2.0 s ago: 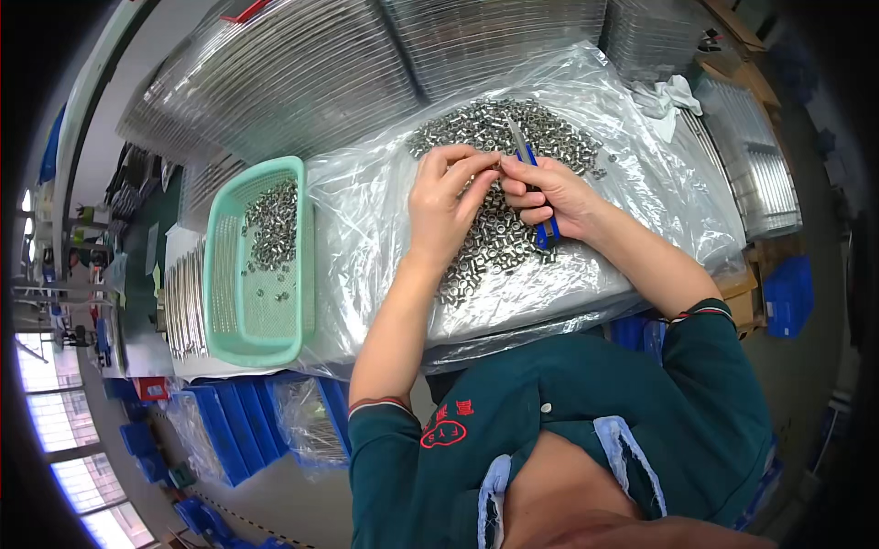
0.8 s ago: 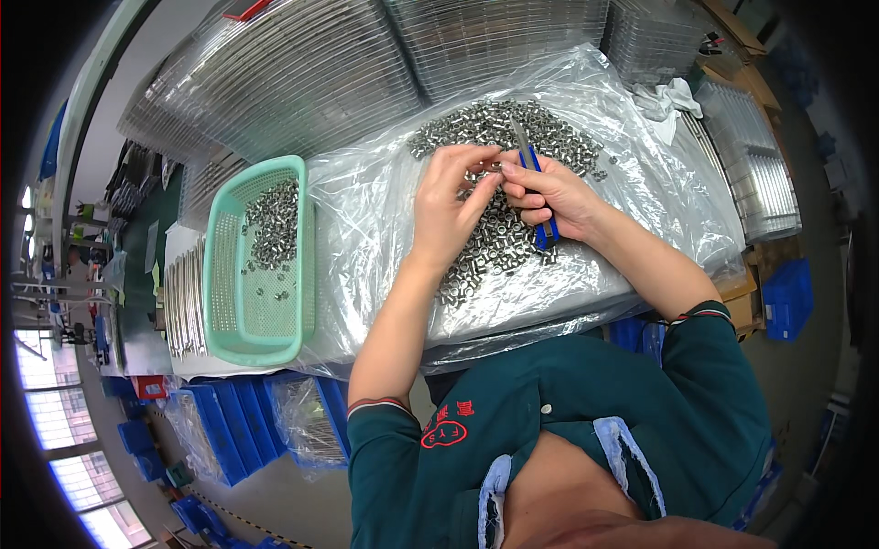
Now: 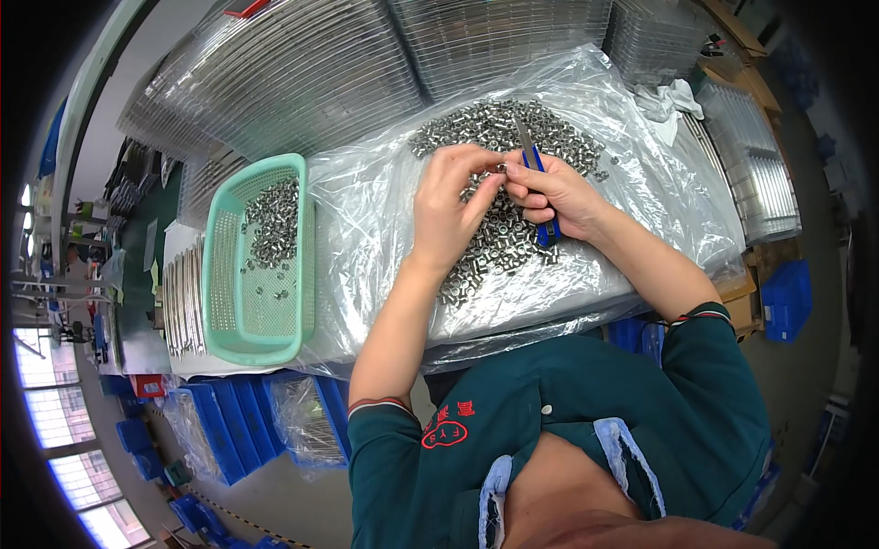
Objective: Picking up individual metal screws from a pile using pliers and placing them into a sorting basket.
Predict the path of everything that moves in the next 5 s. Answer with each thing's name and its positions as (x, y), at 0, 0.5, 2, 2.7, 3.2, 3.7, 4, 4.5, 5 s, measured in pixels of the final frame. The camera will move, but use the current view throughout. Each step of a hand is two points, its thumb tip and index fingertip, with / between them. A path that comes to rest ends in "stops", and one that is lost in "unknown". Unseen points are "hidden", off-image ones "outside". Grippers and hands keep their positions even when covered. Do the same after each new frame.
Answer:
left hand: (496, 176)/(493, 158) (303, 156)/(316, 141) (476, 155)/(479, 138) (484, 164)/(484, 141) (487, 164)/(479, 133) (491, 172)/(494, 153) stops

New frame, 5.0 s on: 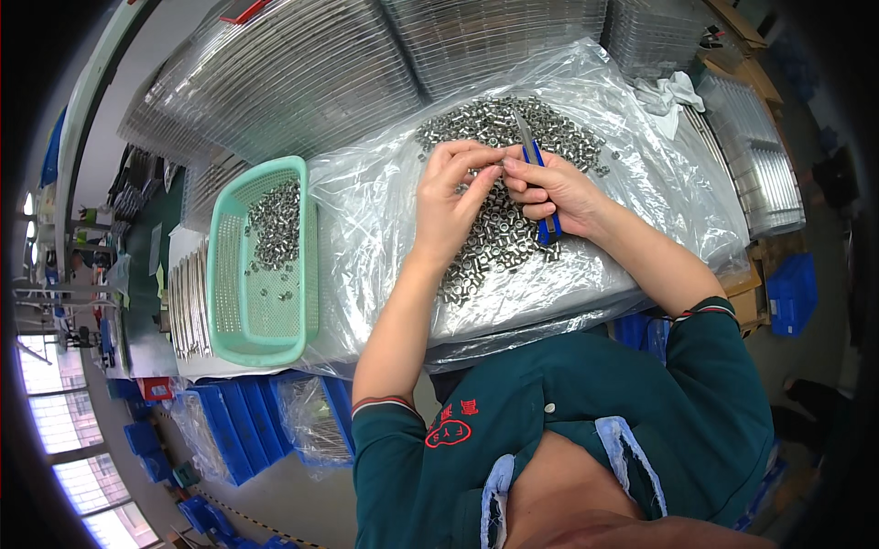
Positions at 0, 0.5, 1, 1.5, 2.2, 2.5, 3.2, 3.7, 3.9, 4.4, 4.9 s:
left hand: (495, 171)/(497, 152) (494, 171)/(492, 154) (481, 163)/(480, 145) (330, 145)/(355, 126) (440, 171)/(436, 162) (485, 167)/(489, 153) (485, 169)/(481, 158) (493, 171)/(492, 155) stops
right hand: (510, 160)/(502, 161) (510, 161)/(494, 159) (514, 155)/(491, 158) (532, 129)/(501, 150) (521, 140)/(505, 160) (505, 162)/(499, 171) stops

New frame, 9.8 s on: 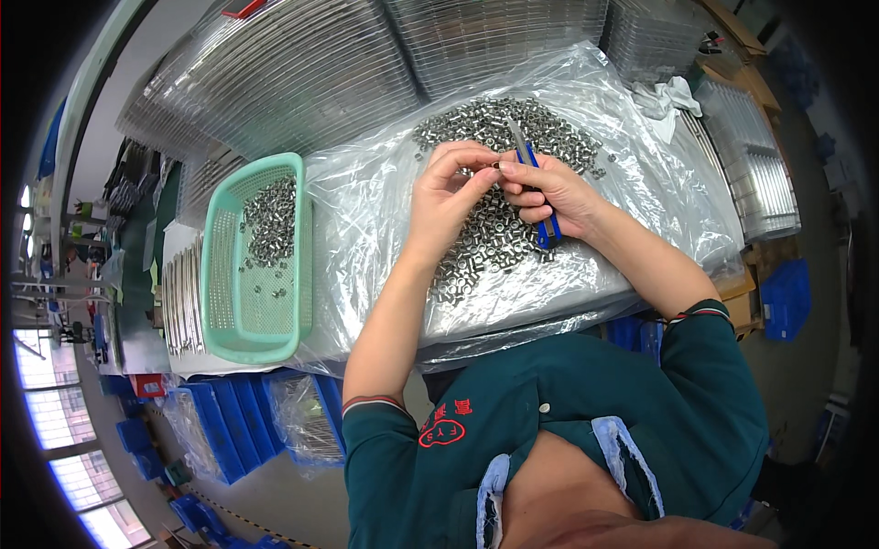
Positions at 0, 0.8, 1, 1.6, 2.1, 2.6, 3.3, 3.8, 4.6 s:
blue utility knife: (536, 184) (535, 155) (530, 162) (533, 164) (541, 150) (539, 176) stops
small metal fitting: (497, 165) (464, 147) (467, 148) (471, 153) (464, 150) (465, 151) (498, 162) hidden hidden
left hand: (492, 173)/(494, 158) (462, 151)/(464, 137) (465, 153)/(463, 140) (466, 160)/(464, 146) (454, 151)/(465, 141) (457, 154)/(466, 140) (491, 171)/(484, 135) (301, 156)/(305, 138) (439, 176)/(430, 170)
right hand: (505, 163)/(509, 171) (520, 150)/(512, 139) (512, 164)/(507, 144) (511, 165)/(508, 143) (520, 153)/(511, 128) (514, 155)/(497, 170) (508, 156)/(513, 175) (516, 154)/(498, 163) (511, 154)/(497, 163)

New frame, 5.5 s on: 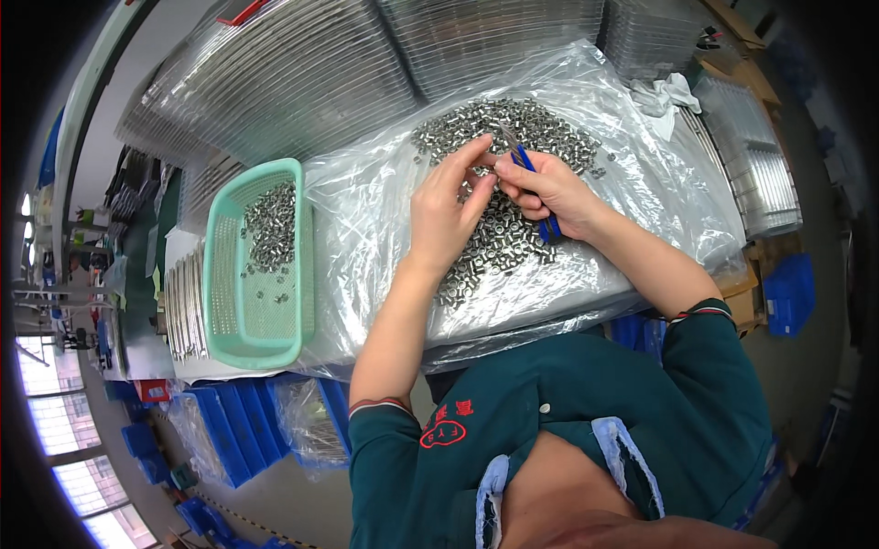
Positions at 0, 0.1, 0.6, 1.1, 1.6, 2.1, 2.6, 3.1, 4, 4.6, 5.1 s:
small metal fitting: (494, 165) (496, 164) (498, 161) (494, 164) (498, 168) (416, 134) hidden hidden hidden hidden hidden
left hand: (492, 178)/(487, 139) (491, 175)/(484, 139) (485, 172)/(482, 155) (494, 174)/(487, 159) (495, 177)/(486, 155) (399, 147)/(411, 137) (412, 142)/(416, 134) (440, 167)/(431, 160) (488, 172)/(485, 157) (440, 153)/(443, 147) (494, 176)/(490, 158)
right hand: (503, 162)/(507, 178) (504, 161)/(505, 178) (509, 155)/(501, 173) (506, 159)/(509, 176) (508, 158)/(494, 164) (513, 156)/(488, 163) (520, 145)/(499, 157) (518, 145)/(498, 165) (510, 154)/(494, 159) (508, 155)/(485, 171) (508, 159)/(510, 175)

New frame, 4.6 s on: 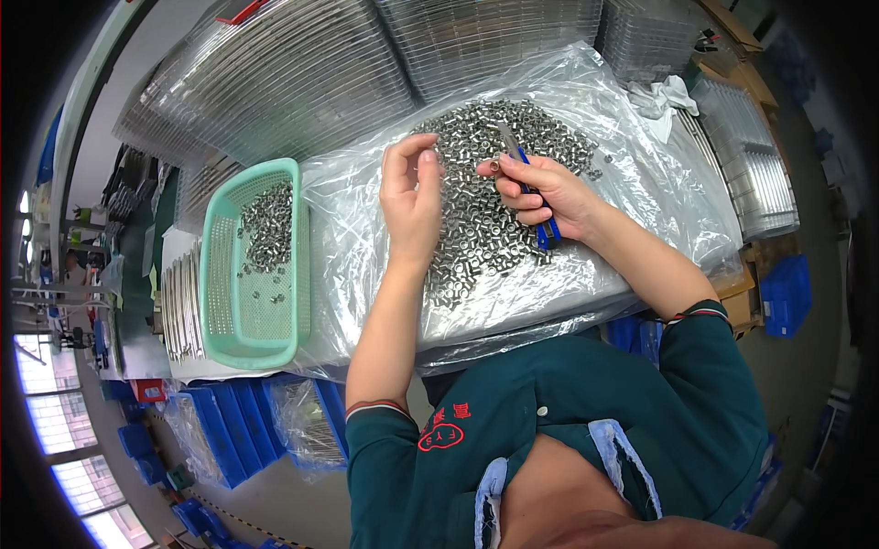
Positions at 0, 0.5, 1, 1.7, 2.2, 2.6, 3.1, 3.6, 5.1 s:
left hand: (437, 154)/(440, 149) (491, 177)/(486, 159) (491, 177)/(489, 159) (493, 178)/(485, 158) (496, 179)/(488, 163) (493, 175)/(487, 159) (281, 171)/(300, 149) (413, 162)/(404, 144) (450, 162)/(455, 157)
right hand: (504, 157)/(482, 173) (505, 161)/(507, 177) (504, 163)/(499, 171) (505, 160)/(497, 170) (505, 160)/(505, 177) (505, 160)/(507, 176) (511, 156)/(486, 168) (512, 151)/(491, 164) (509, 151)/(489, 172)

